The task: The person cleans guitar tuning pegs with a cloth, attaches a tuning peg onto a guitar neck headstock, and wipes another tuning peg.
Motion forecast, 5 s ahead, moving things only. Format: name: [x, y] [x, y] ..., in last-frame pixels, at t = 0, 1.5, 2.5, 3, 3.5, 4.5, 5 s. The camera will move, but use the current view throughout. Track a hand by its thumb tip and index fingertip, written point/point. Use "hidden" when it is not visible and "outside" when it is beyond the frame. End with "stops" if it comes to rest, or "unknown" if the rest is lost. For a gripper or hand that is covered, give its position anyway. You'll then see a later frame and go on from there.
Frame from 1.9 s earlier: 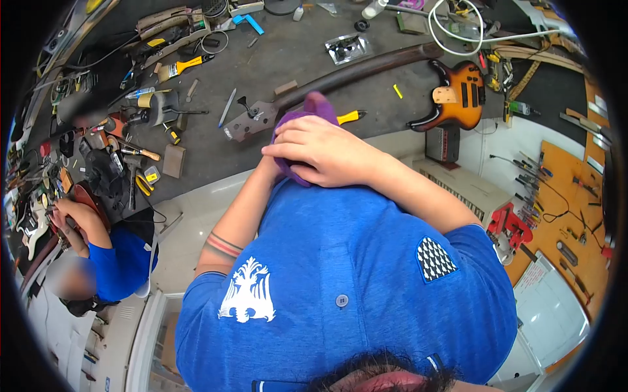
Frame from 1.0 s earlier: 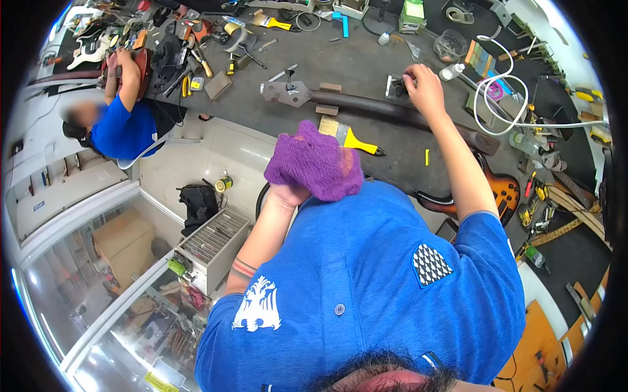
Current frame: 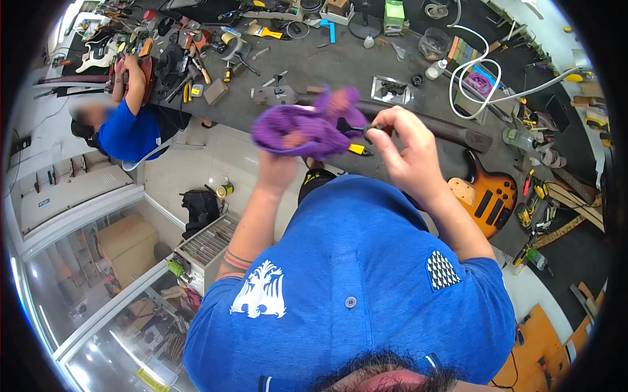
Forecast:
purple cloth: [304, 129] [276, 139] [216, 186] [187, 213] [213, 234] [207, 252] [210, 241]
black tuning peg: [361, 130] [338, 165] [231, 217] [195, 237] [216, 246] [219, 250] [214, 246]
left hand: [310, 137]/[310, 112] [276, 144]/[278, 105] [249, 190]/[246, 173] [196, 208]/[187, 186] [234, 244]/[227, 228] [230, 262]/[213, 240] [231, 250]/[223, 237]
right hand: [372, 134]/[380, 129] [344, 157]/[339, 155] [202, 250]/[208, 243] [201, 242]/[194, 236] [223, 254]/[215, 252] [229, 249]/[217, 251] [223, 250]/[213, 248]

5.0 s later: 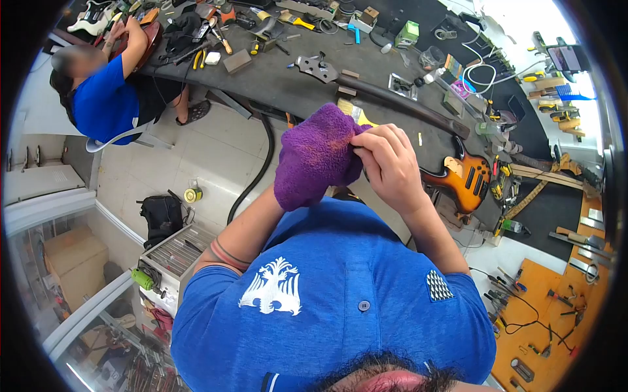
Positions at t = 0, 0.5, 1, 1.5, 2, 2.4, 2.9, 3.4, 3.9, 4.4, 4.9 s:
purple cloth: [318, 155] [316, 161] [313, 152] [297, 149] [309, 149] [324, 156] [354, 152] [350, 154] [341, 142] [327, 144] [337, 149]
black tuning peg: [350, 144] [342, 139] [336, 127] [314, 132] [321, 121] hidden hidden hidden hidden [318, 133] hidden
left hand: [353, 162]/[361, 136] [362, 176]/[360, 146] [358, 171]/[364, 129] [351, 163]/[333, 109] [355, 153]/[349, 116] [343, 161]/[343, 144] [356, 155]/[345, 152] [343, 155]/[339, 141] [334, 161]/[329, 154] [315, 144]/[292, 137] [328, 157]/[326, 152]
right hand: [360, 151]/[360, 141] [359, 145]/[361, 132] [377, 140]/[349, 141] [350, 166]/[340, 162] [384, 129]/[360, 118] [355, 141]/[335, 136] [372, 145]/[378, 143] [367, 133]/[347, 134] [350, 138]/[340, 145] [363, 130]/[342, 109] [346, 149]/[346, 142]

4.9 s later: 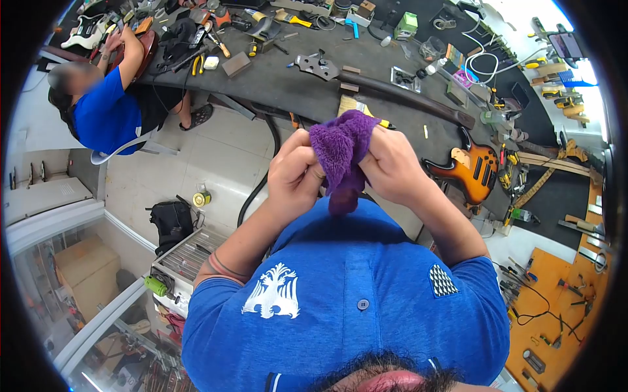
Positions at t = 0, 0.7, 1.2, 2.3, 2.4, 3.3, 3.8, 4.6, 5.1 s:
purple cloth: [342, 152] [361, 153] [402, 105] [447, 73] [448, 76] [445, 90] [441, 85] [447, 79] [446, 75]
black tuning peg: hidden hidden hidden [429, 52] [444, 60] [444, 74] hidden hidden hidden
left hand: [334, 161]/[331, 157] [352, 147]/[359, 133] [395, 95]/[402, 85] [424, 52]/[437, 60] [428, 58]/[435, 63] [440, 83]/[436, 75] [436, 70]/[441, 67] [448, 71]/[445, 63] [442, 73]/[442, 63]
right hand: [351, 151]/[351, 144] [373, 131]/[370, 126] [419, 87]/[406, 79] [469, 76]/[462, 68] [466, 76]/[460, 67] [452, 78]/[452, 84] [447, 84]/[449, 85] [452, 73]/[455, 80] [454, 71]/[457, 77]

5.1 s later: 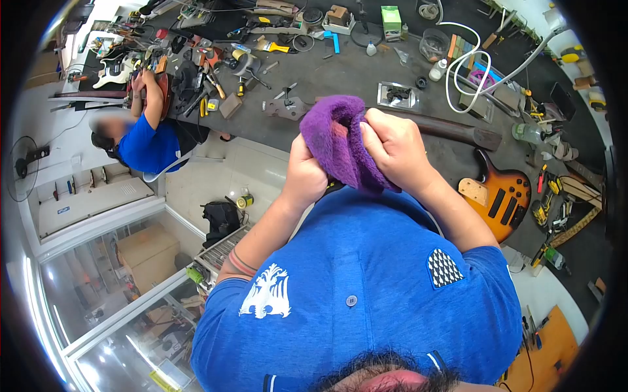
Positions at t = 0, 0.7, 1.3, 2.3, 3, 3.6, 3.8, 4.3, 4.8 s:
purple cloth: [343, 142] [345, 146] [324, 162] [331, 173] [320, 172] [321, 174] [319, 170] [312, 171] [302, 163]
black tuning peg: hidden [354, 124] [339, 151] [338, 154] [333, 161] [328, 167] [326, 169] [319, 170] [318, 168]
left hand: [335, 141]/[341, 121] [329, 141]/[335, 119] [323, 156]/[328, 139] [323, 165]/[329, 151] [315, 162]/[319, 139] [309, 158]/[317, 146] [300, 154]/[303, 137] [299, 155]/[301, 134] [298, 167]/[295, 149]
right hand: [359, 130]/[373, 134] [365, 123]/[360, 130] [350, 155]/[344, 151] [339, 138]/[330, 144] [334, 166]/[329, 160] [334, 170]/[330, 168] [338, 147]/[325, 145] [328, 164]/[325, 161] [329, 157]/[320, 155]

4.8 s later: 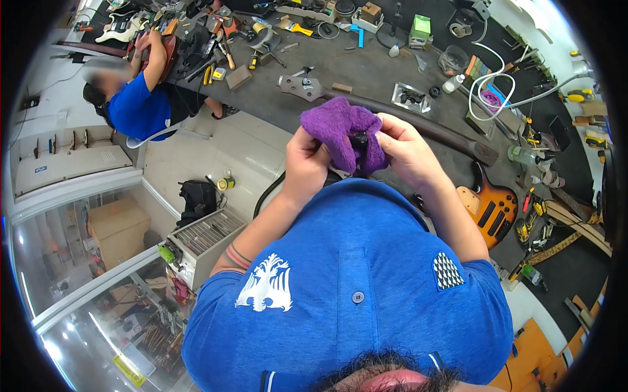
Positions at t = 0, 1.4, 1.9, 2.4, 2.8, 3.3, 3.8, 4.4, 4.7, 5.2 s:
purple cloth: [343, 132] [359, 125] [360, 120] [376, 131] [372, 138] [384, 128] [390, 144] [389, 138] [368, 152] [364, 142]
black tuning peg: [359, 140] hidden [369, 106] [374, 116] [368, 108] [373, 104] [387, 130] [381, 137] [375, 136] [366, 118]
left hand: [338, 136]/[338, 117] [349, 141]/[355, 127] [355, 132]/[360, 122] [370, 132]/[376, 121] [359, 127]/[372, 117] [362, 125]/[375, 111] [381, 149]/[392, 137] [373, 155]/[387, 143] [354, 141]/[364, 132] [340, 129]/[350, 122]
right hand: [374, 131]/[363, 129] [379, 116]/[369, 105] [386, 106]/[372, 99] [384, 113]/[382, 116] [381, 117]/[387, 111] [409, 107]/[397, 94] [401, 121]/[394, 112] [405, 126]/[389, 109] [382, 140]/[374, 125] [382, 113]/[374, 103]

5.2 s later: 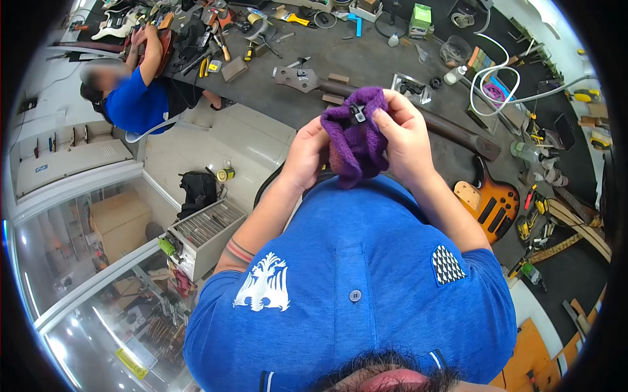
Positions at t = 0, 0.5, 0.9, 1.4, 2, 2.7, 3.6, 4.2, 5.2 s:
purple cloth: [355, 137] [353, 127] [347, 112] [378, 136] [391, 167] [389, 165] [389, 141] [324, 116] [354, 118]
black tuning peg: [357, 113] [340, 116] [334, 110] [269, 66] [282, 71] [281, 67] stops
left hand: [332, 124]/[342, 116] [341, 123]/[344, 115] [326, 110]/[329, 102] [266, 68]/[266, 61] [276, 71]/[277, 64] [277, 72]/[279, 65] [291, 69]/[291, 66] [322, 103]/[340, 106] [367, 132]/[366, 109]
right hand: [373, 107]/[365, 96] [356, 125]/[359, 117] [348, 117]/[354, 108] [400, 127]/[401, 122] [405, 168]/[408, 171] [404, 167]/[408, 170] [409, 157]/[414, 147] [402, 87]/[411, 91] [371, 129]/[376, 126]

